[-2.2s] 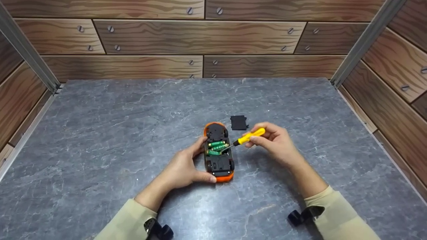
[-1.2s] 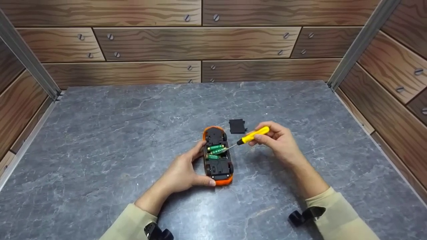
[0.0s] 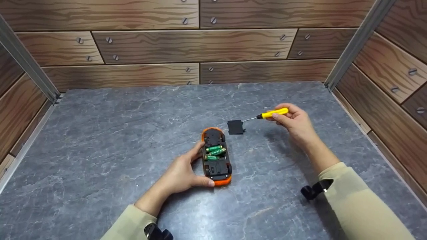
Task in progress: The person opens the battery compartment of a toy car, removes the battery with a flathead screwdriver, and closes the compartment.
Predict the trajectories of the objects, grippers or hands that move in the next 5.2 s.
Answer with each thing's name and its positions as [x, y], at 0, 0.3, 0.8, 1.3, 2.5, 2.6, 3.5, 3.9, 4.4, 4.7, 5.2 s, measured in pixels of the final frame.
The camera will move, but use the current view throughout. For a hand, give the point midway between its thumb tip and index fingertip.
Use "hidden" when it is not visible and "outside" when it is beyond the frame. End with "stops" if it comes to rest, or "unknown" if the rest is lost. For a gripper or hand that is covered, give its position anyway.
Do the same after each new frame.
yellow-handled screwdriver: [268, 115] [268, 114] [269, 119] [268, 122] [267, 126] stops
left hand: [216, 163] [216, 163] [216, 163] [216, 163] [216, 163] [216, 163] [217, 163] [215, 161] [218, 179] [218, 188] [215, 187]
right hand: [278, 115] [278, 115] [277, 121] [276, 124] [275, 129] [275, 128] [265, 128] [244, 140] [236, 145] stops

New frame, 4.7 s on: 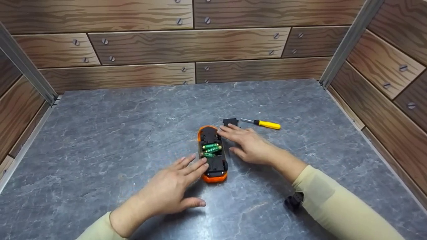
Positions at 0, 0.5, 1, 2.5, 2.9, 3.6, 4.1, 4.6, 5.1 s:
green battery: [209, 155] [209, 155] [205, 152] [204, 145] stops
left hand: [214, 184] [210, 184] [206, 180] unknown
right hand: [229, 143] [229, 144] [233, 147] [239, 163] [240, 165] [238, 156] [230, 144] [224, 146] [222, 147]

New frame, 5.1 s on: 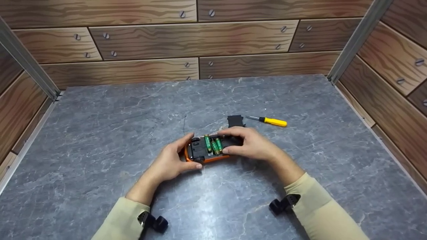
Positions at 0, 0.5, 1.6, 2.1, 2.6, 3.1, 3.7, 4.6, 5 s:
green battery: [220, 144] [220, 144] [219, 144] [219, 145] [219, 146] [219, 146] [223, 140] [249, 134] [255, 136]
right hand: [227, 145] [226, 146] [225, 148] [225, 148] [225, 150] [225, 151] [229, 143] [254, 137] [260, 139]

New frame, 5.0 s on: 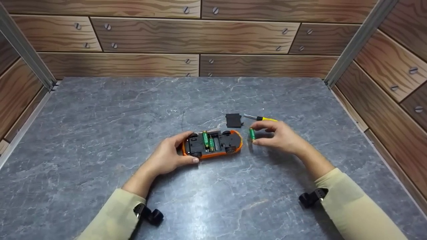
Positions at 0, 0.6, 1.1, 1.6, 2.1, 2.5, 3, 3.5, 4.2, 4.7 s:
right hand: [257, 138] [258, 143] [257, 144] [257, 143] [257, 143] [257, 143] [258, 140] [253, 133] [228, 137] [221, 143]

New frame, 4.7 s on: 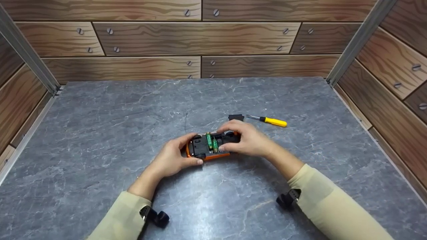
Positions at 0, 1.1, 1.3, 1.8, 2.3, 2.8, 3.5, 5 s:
green battery: [215, 145] [215, 145] [215, 145] [215, 146] [216, 145] [217, 145] [236, 134] [265, 140]
right hand: [225, 144] [221, 149] [221, 149] [221, 150] [222, 151] [223, 150] [242, 138] [269, 144]

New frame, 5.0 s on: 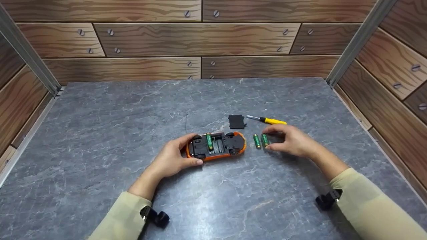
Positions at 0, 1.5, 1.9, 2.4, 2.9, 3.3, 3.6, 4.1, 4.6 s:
right hand: [269, 144] [267, 144] [267, 143] [268, 141] [260, 134] [240, 135] [225, 138] [217, 141] [216, 143]

